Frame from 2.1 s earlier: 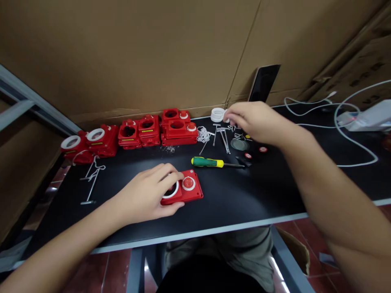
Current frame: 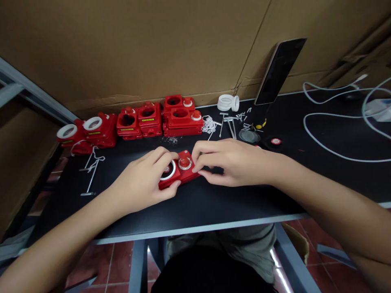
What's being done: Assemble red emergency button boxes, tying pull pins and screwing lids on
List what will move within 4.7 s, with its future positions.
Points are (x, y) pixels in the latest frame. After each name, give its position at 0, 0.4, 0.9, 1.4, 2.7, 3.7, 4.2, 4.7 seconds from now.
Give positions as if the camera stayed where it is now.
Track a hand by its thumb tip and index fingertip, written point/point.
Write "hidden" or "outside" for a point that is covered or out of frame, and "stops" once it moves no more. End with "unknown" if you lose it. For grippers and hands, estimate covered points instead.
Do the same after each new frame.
green and yellow screwdriver: hidden hidden (218, 155) (210, 103) (185, 121) (183, 120) (178, 134) (182, 131)
red button box with white ring: (177, 169) (177, 169) (173, 166) (172, 163) (172, 163) (170, 160) (169, 160) (165, 160)
left hand: (173, 179)/(177, 162) (173, 179)/(177, 161) (172, 174)/(171, 158) (170, 172)/(170, 159) (170, 172)/(170, 157) (169, 170)/(170, 154) (168, 168)/(170, 153) (162, 170)/(168, 155)
right hand: (201, 171)/(197, 174) (203, 167)/(193, 172) (208, 159)/(209, 152) (186, 81)/(200, 82) (158, 30)/(185, 125) (170, 23)/(178, 122) (158, 115)/(166, 122) (144, 123)/(182, 100)

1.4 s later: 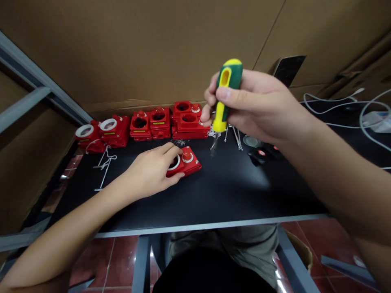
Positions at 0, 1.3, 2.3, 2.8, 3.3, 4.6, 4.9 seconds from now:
green and yellow screwdriver: (224, 110) (202, 124) (199, 123) (196, 134) (198, 133) (201, 134) (203, 133)
left hand: (178, 172)/(179, 159) (179, 171)/(179, 158) (179, 169)/(179, 154) (178, 167)/(179, 153) (172, 169)/(177, 156) (177, 145)/(183, 149) (176, 147)/(183, 150)
right hand: (209, 92)/(217, 92) (195, 57)/(201, 127) (202, 52)/(195, 125) (190, 118)/(186, 124) (173, 124)/(200, 106) (183, 122)/(182, 117) (202, 86)/(194, 123)

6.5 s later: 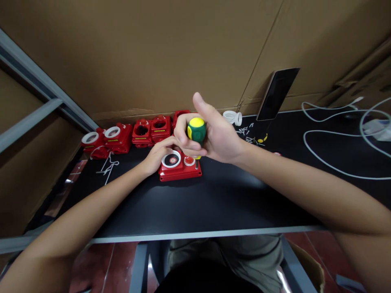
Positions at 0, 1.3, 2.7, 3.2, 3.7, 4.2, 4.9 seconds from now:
right hand: (190, 83)/(186, 141) (200, 107)/(184, 137) (202, 97)/(187, 145) (199, 134)/(185, 138) (213, 136)/(187, 141) (200, 95)/(189, 141) (202, 88)/(189, 147)

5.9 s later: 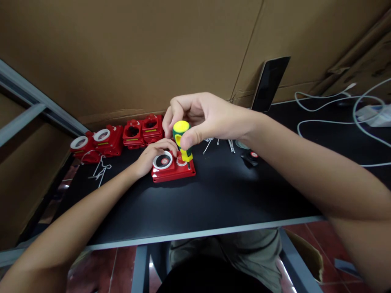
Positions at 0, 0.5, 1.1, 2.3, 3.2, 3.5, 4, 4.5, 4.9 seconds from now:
green and yellow screwdriver: (185, 147) (185, 147) (186, 146) (187, 149) (184, 145) (188, 144) (183, 155) (213, 117) (201, 154)
red button box with white ring: (173, 167) (173, 167) (172, 166) (173, 167) (173, 167) (175, 168) (179, 177) (179, 180) (184, 180)
small silver screw: (189, 168) (189, 168) (189, 168) (189, 168) (189, 168) (189, 168) (189, 168) (182, 190) (189, 178)
left hand: (167, 150)/(174, 156) (167, 152)/(174, 156) (167, 152)/(173, 156) (167, 152)/(174, 156) (169, 151)/(174, 157) (167, 153)/(176, 158) (173, 161)/(183, 169) (175, 166)/(183, 172) (187, 178)/(187, 170)
right hand: (175, 157)/(180, 131) (185, 150)/(169, 141) (183, 148)/(183, 136) (188, 150)/(171, 157) (179, 147)/(174, 144) (184, 145)/(171, 139) (181, 152)/(159, 132) (208, 119)/(221, 106) (205, 158)/(213, 155)

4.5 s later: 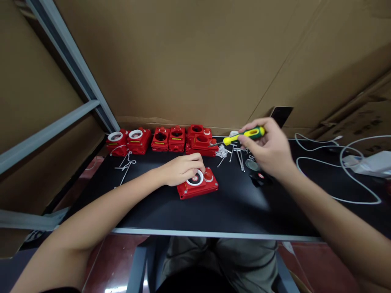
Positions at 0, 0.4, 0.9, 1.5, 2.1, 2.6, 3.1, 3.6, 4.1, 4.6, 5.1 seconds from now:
green and yellow screwdriver: (238, 138) (219, 165) (223, 174) (217, 167) stops
red button box with white ring: (197, 183) (202, 184) (208, 196) (192, 184) (191, 178) (189, 172) (188, 171) (190, 165) stops
small silver screw: (216, 184) (219, 178) (232, 191) (212, 190) hidden hidden hidden hidden hidden hidden hidden
white string with pull pin: (222, 151) (222, 151) (222, 151) (222, 151) (222, 151) (221, 149) (236, 145) (241, 158) (239, 163) (234, 176) (236, 175)
left hand: (197, 171)/(201, 177) (205, 182)/(203, 177) (194, 212)/(220, 193) (194, 190)/(202, 174) (188, 187)/(206, 174) (195, 181)/(202, 165) (194, 177)/(200, 161) (205, 185)/(216, 168) (218, 191)/(214, 188) (206, 191)/(208, 199) (208, 187)/(210, 192)
right hand: (234, 138)/(244, 131) (220, 169)/(228, 168) (219, 178)/(218, 178) (228, 160)/(234, 169) (236, 155)/(228, 156) (230, 160)/(220, 156) (264, 132)/(269, 131) (232, 182)/(224, 182) (218, 191)/(219, 191) (251, 145)/(247, 143) (246, 146)/(245, 147)

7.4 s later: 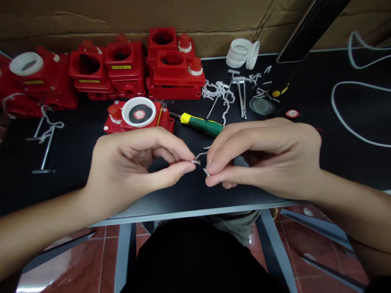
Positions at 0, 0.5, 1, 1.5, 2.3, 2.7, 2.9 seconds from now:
white string with pull pin: (205, 151) (203, 156) (218, 140) (222, 129) (221, 124) stops
small silver screw: (206, 172) (197, 173) (197, 173) (197, 173) (197, 173) (195, 174) hidden
left hand: (194, 168)/(197, 165) (214, 164)/(194, 170) (187, 155)/(191, 152) (191, 150)/(187, 147) (190, 158)/(189, 154) (192, 157)/(190, 151) (189, 156)/(189, 150)
right hand: (204, 190)/(209, 180) (204, 172)/(209, 173) (196, 177)/(187, 171) (200, 168)/(193, 171) (204, 167)/(191, 172) (201, 175)/(196, 173) (194, 177)/(195, 174)

